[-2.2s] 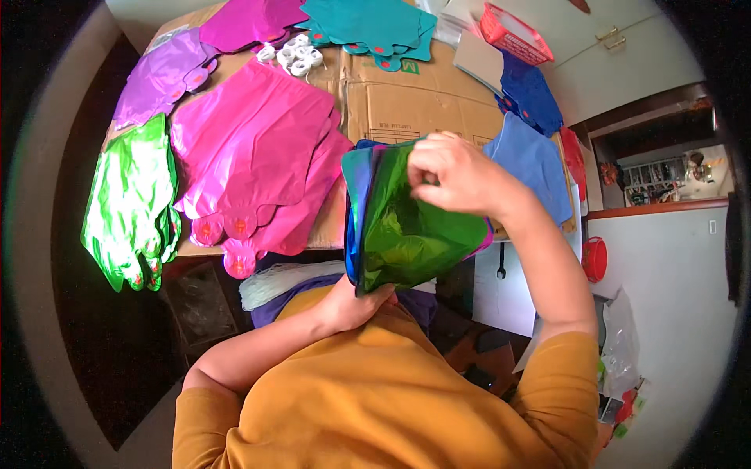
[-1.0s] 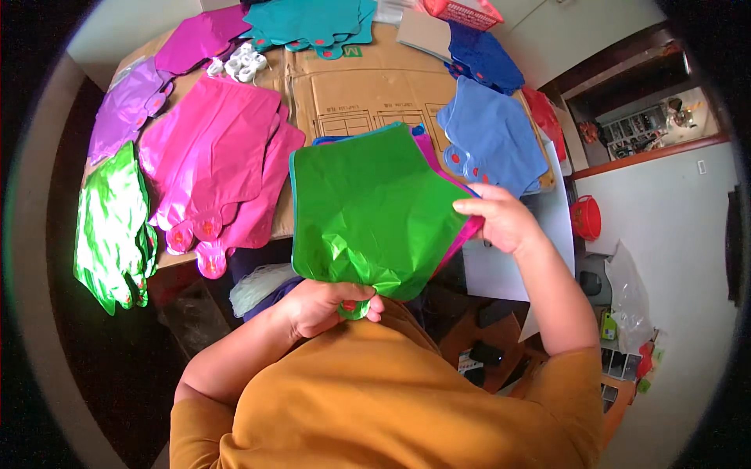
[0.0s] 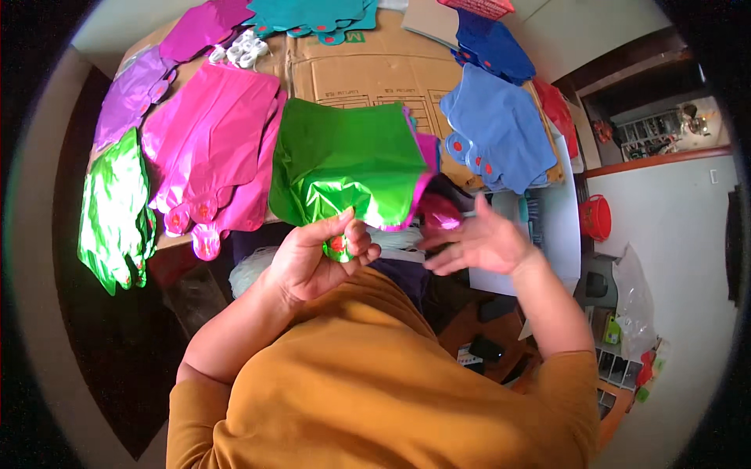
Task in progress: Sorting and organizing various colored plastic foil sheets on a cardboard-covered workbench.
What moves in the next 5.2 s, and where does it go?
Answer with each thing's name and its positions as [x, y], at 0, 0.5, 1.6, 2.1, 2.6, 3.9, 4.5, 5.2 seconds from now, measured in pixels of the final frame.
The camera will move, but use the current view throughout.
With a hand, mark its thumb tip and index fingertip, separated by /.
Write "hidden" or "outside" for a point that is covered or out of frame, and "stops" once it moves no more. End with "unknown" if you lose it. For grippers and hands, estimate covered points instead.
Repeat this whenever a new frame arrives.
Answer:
stack of star-shaped foil sheets with green top: [350, 166] [367, 182] [361, 158] [374, 154] [366, 153] stops
left hand: [342, 206]/[345, 235] [366, 260]/[374, 262] [396, 225]/[408, 229] [397, 218]/[400, 223] [379, 212]/[392, 213] [386, 210]/[390, 216] [385, 213]/[391, 218] [374, 219]/[377, 226]
right hand: [476, 195]/[427, 228] [424, 134]/[410, 133] [346, 72]/[365, 69] [361, 75]/[366, 77] [369, 77]/[362, 75] [366, 78]/[361, 79] [369, 78]/[358, 73] [374, 79]/[369, 71]

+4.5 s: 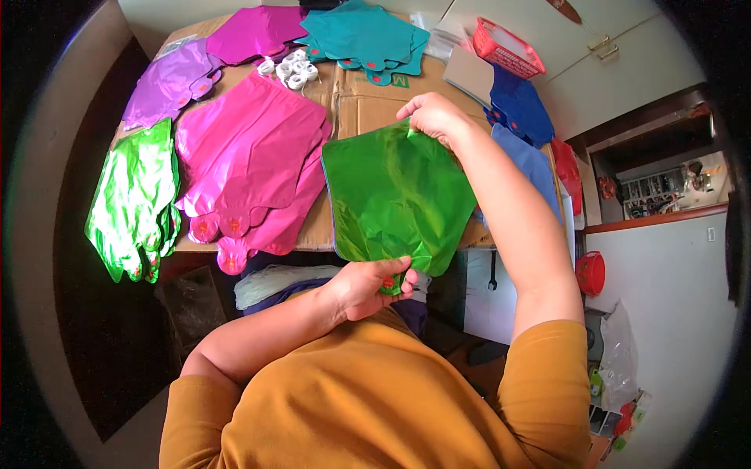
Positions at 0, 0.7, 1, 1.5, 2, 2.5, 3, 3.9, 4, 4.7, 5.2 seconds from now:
stack of star-shaped foil sheets with green top: [397, 197] [396, 199] [400, 201] [396, 203] [399, 202] [401, 199] [406, 198] [408, 201] [406, 200] [402, 197] [423, 199]
left hand: [407, 257]/[410, 263] [395, 261]/[396, 268] [400, 265]/[401, 278] [405, 263]/[406, 274] [404, 263]/[405, 271] [403, 255]/[409, 262] [406, 257]/[406, 266] [409, 262]/[411, 273] [408, 260]/[410, 271] [410, 249]/[410, 257] [412, 253]/[406, 258]
right hand: [408, 125]/[398, 116] [414, 126]/[409, 117] [414, 123]/[418, 125] [406, 121]/[408, 123] [403, 123]/[405, 126] [417, 127]/[402, 123] [418, 121]/[408, 113] [415, 145]/[405, 138] [394, 153]/[385, 145] [355, 143]/[339, 143] [430, 174]/[423, 169]

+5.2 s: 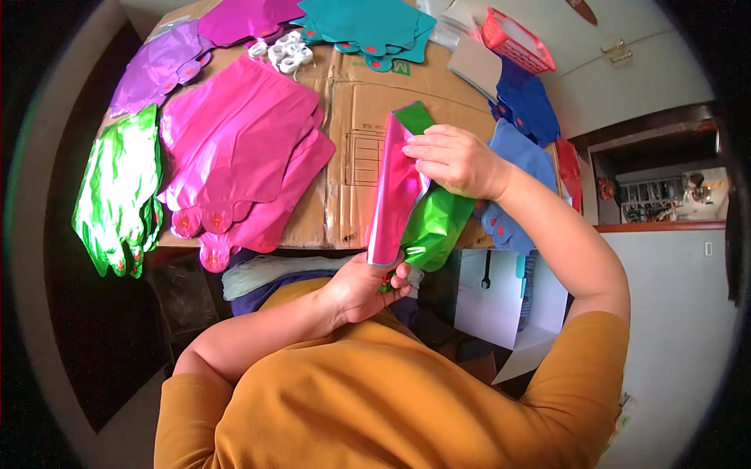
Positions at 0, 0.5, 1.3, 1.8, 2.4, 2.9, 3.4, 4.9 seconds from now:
stack of star-shaped foil sheets with green top: [419, 197] [419, 198] [415, 203] [416, 198] [422, 184] [420, 183] [420, 184] [395, 205]
left hand: [405, 253]/[398, 258] [404, 256]/[398, 261] [384, 191]/[393, 170] [377, 223]/[400, 159] [394, 219]/[401, 146] [389, 229]/[413, 152] [392, 230]/[410, 147] [394, 278]/[403, 282]
right hand: [429, 170]/[422, 165] [422, 168]/[415, 162] [418, 168]/[415, 164] [452, 216]/[467, 211] [441, 220]/[436, 224] [442, 185]/[442, 175] [439, 213]/[447, 190] [441, 219]/[438, 208]

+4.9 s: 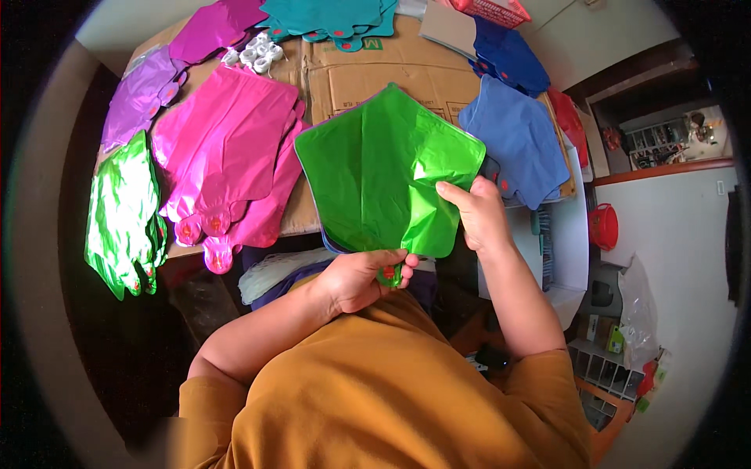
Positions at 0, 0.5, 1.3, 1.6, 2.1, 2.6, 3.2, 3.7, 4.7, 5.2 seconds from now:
stack of star-shaped foil sheets with green top: [390, 176] [392, 175] [393, 176] [395, 175] [404, 178] [406, 178] [397, 166] [394, 167] [394, 173] [406, 170]
left hand: [402, 249]/[412, 253] [401, 250]/[406, 255] [403, 239]/[409, 246] [406, 238]/[407, 242] [407, 239]/[410, 244] [407, 238]/[410, 247] [403, 227]/[406, 236] [403, 223]/[408, 231] stops
right hand: [439, 182]/[435, 172] [381, 86]/[396, 99] [389, 102]/[386, 97] [393, 100]/[386, 94] [387, 101]/[384, 96] [396, 109]/[386, 98] [341, 125]/[326, 121] [338, 118]/[334, 121] [343, 130]/[339, 127] [404, 152]/[395, 143]

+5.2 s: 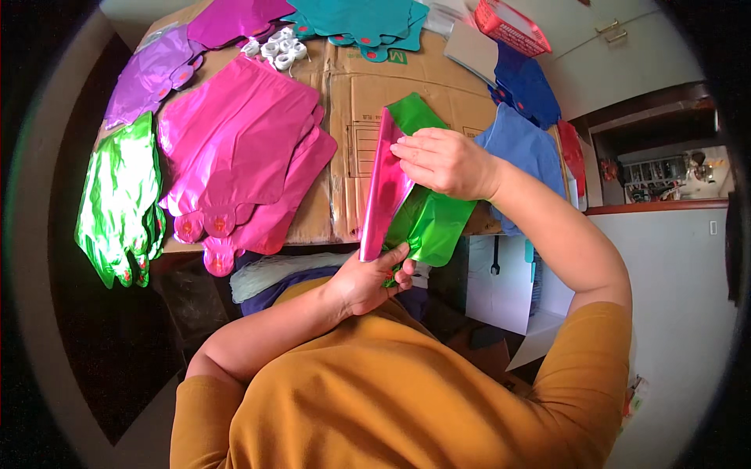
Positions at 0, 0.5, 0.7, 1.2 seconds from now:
left hand: [406, 243]/[407, 250] [406, 244]/[404, 250] [407, 243]/[404, 249] [365, 207]/[365, 197]

